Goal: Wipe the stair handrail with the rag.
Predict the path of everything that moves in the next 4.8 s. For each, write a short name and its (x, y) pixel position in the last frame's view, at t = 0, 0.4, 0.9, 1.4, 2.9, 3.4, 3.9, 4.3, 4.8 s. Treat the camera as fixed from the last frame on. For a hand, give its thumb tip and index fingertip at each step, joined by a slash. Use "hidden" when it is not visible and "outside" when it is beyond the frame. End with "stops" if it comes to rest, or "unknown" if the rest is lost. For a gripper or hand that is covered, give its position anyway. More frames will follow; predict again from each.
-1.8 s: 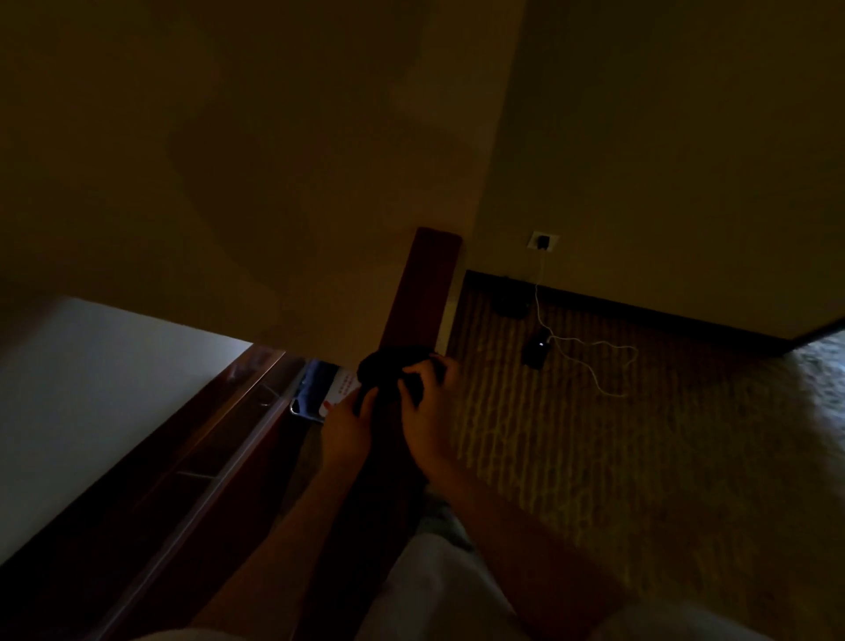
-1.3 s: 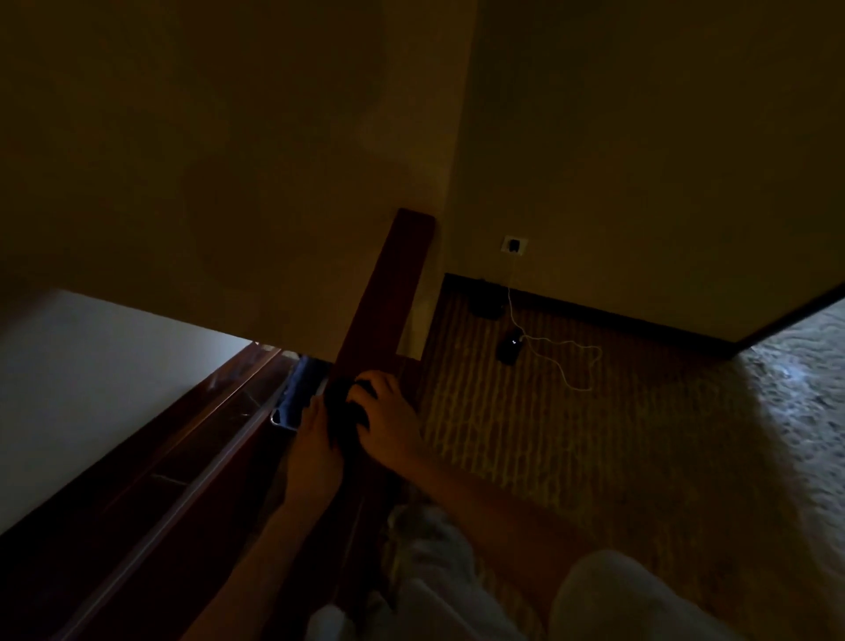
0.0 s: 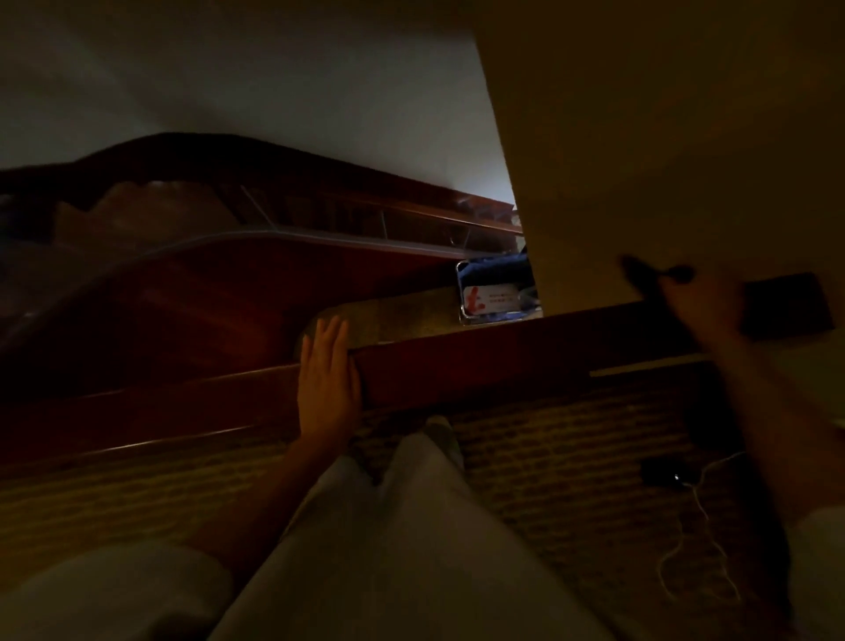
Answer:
black rag: (651, 278) (354, 337) (512, 344) (589, 342) (198, 496) (285, 430) (362, 400) (209, 424) (314, 429)
left hand: (347, 357)/(341, 323) (341, 358)/(322, 319) (404, 386)/(426, 344) (530, 361)/(581, 343) (193, 511)/(155, 498) (304, 424)/(269, 446) (373, 377)/(345, 413) (189, 417)/(175, 448) (269, 438)/(273, 404)
right hand: (659, 279)/(676, 285) (358, 335)/(373, 343) (479, 371)/(498, 361) (595, 337)/(627, 370) (196, 520)/(175, 448) (331, 432)/(258, 392) (328, 363)/(284, 343) (338, 345)/(310, 332) (304, 411)/(279, 401)

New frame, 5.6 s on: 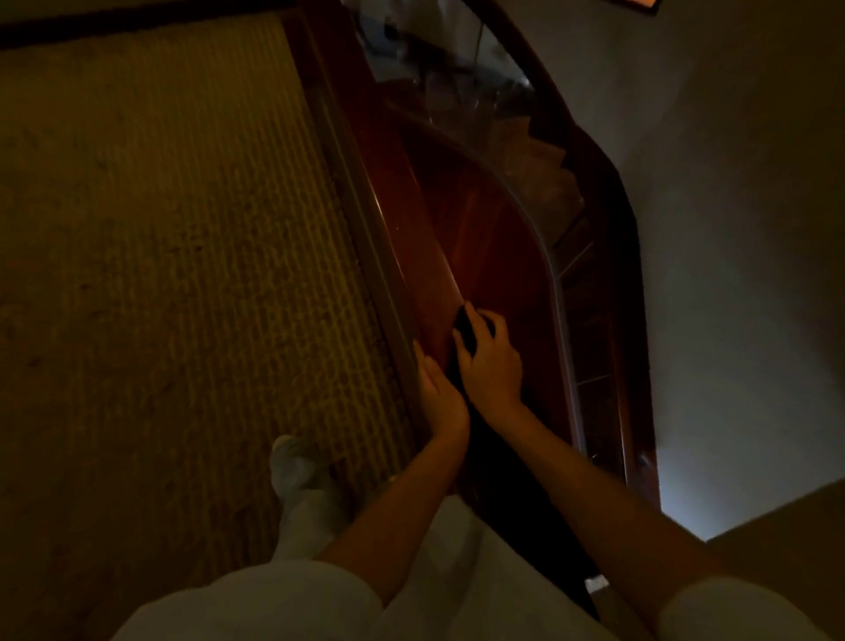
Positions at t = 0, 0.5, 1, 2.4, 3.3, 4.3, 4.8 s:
black rag: (466, 330) (435, 337) (402, 251) (385, 142) (413, 189) (361, 120) (359, 115)
left hand: (426, 358)/(410, 341) (389, 353)/(414, 350) (319, 322)/(336, 322) (338, 137)/(332, 145) (358, 138)/(348, 128) (342, 130)/(346, 136) (339, 120)/(342, 125)
right hand: (455, 329)/(467, 301) (408, 387)/(405, 357) (380, 273)/(372, 215) (382, 151)/(418, 113) (392, 189)/(402, 178) (353, 128)/(381, 107) (344, 129)/(368, 92)

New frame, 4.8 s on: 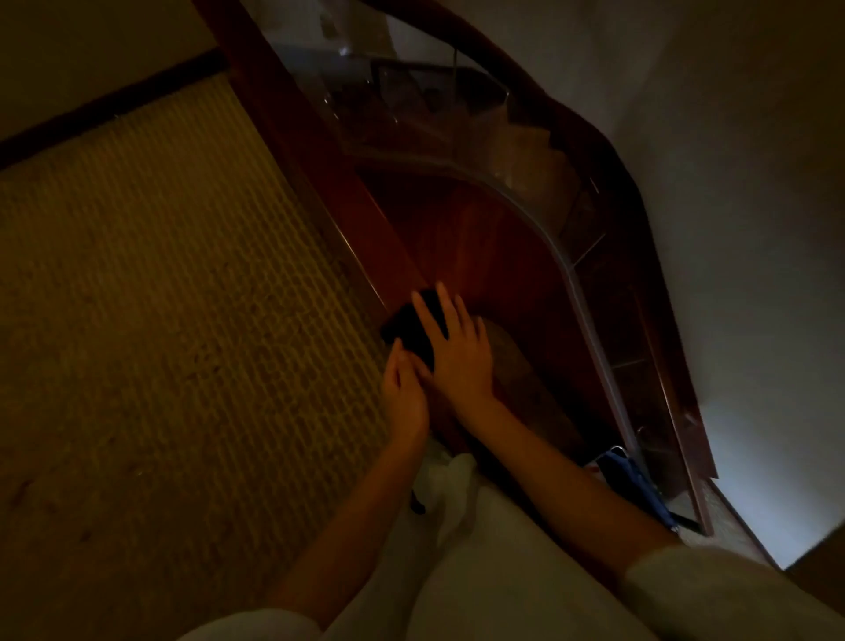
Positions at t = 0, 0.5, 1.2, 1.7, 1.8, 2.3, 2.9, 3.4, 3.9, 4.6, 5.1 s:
black rag: (416, 325) (504, 455) (437, 303) (378, 222) (363, 200) (320, 136) (273, 61) (315, 173) (306, 137) (274, 134) (210, 13)
left hand: (401, 351)/(396, 336) (433, 358)/(397, 342) (378, 303)/(386, 290) (325, 220)/(331, 214) (315, 203)/(325, 193) (284, 134)/(282, 137) (274, 108)/(266, 117) (268, 153)/(290, 160) (233, 193)/(246, 200) (256, 161)/(258, 165) (192, 14)/(196, 18)
right hand: (404, 348)/(419, 294) (495, 463)/(509, 453) (418, 293)/(437, 277) (362, 209)/(388, 192) (345, 186)/(372, 170) (303, 125)/(328, 114) (254, 50)/(281, 43) (303, 204)/(306, 151) (283, 175)/(270, 162) (290, 156)/(278, 113) (211, 23)/outside

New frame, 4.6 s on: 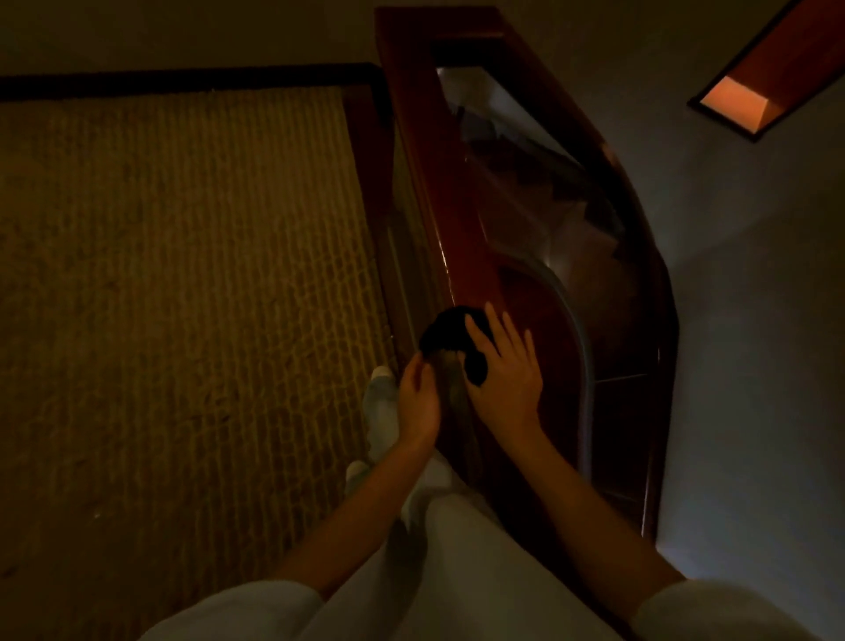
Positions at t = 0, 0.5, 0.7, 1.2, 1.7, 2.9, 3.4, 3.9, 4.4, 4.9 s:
black rag: (457, 334) (418, 138) (404, 69) (430, 87) (448, 92) (436, 169) (381, 64) (415, 16) (478, 57) (528, 56)
left hand: (426, 362)/(417, 349) (406, 146)/(402, 140) (391, 68)/(394, 69) (385, 98)/(370, 97) (417, 130)/(402, 118) (316, 83)/(323, 79) (296, 68)/(307, 68) (356, 17)/(365, 9) (447, 3)/outside (451, 32)/(479, 9)
right hand: (465, 364)/(474, 317) (415, 151)/(433, 119) (398, 81)/(407, 54) (422, 100)/(428, 64) (445, 88)/(437, 106) (443, 211)/(424, 202) (372, 89)/(365, 54) (415, 26)/(422, 8) (476, 40)/(480, 68) (525, 51)/(534, 64)

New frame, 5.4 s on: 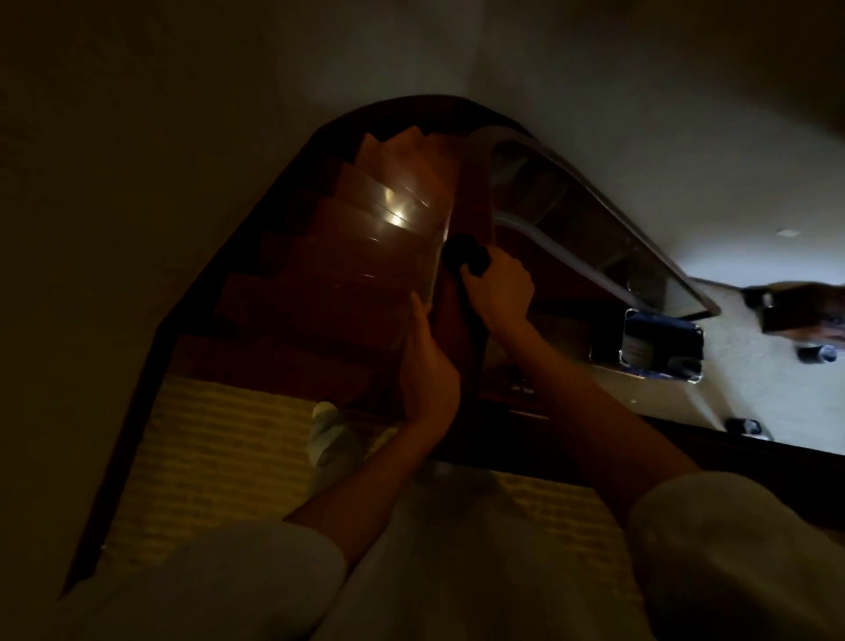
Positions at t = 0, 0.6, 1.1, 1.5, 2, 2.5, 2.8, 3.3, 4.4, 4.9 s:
black rag: (465, 256) (450, 295) (416, 300) (434, 303) (468, 280) (489, 263) (500, 236) (501, 257) (451, 197) (451, 268)
left hand: (434, 338)/(407, 293) (340, 415)/(332, 384) (324, 418)/(310, 389) (387, 355)/(392, 326) (415, 327)/(433, 299) (429, 281)/(445, 246) (475, 238)/(481, 215) (474, 218)/(483, 200) (437, 188)/(446, 195) (444, 235)/(451, 230)
right hand: (468, 260)/(471, 261) (409, 326)/(429, 323) (410, 290)/(434, 301) (425, 333)/(438, 305) (468, 280)/(482, 271) (490, 261)/(493, 266) (500, 234)/(493, 232) (499, 259)/(500, 258) (439, 197)/(446, 189) (427, 282)/(450, 247)

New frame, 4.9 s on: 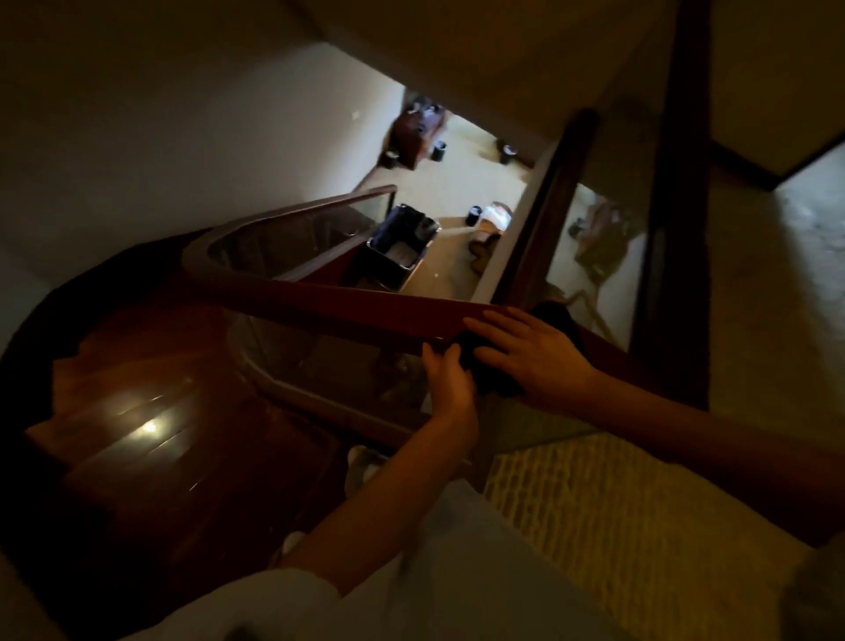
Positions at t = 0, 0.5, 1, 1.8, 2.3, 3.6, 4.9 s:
black rag: (499, 354) (401, 337) (491, 348) (369, 314) (393, 290) (260, 297) (239, 298)
left hand: (455, 349)/(427, 342) (334, 376)/(320, 369) (365, 355)/(350, 344) (359, 370)/(345, 360) (355, 317)/(335, 325) (240, 295)/(250, 304) (201, 310)/(226, 308)
right hand: (503, 386)/(471, 347) (391, 334)/(379, 303) (455, 384)/(459, 368) (377, 342)/(362, 300) (382, 302)/(385, 291) (253, 309)/(252, 280) (234, 306)/(229, 297)

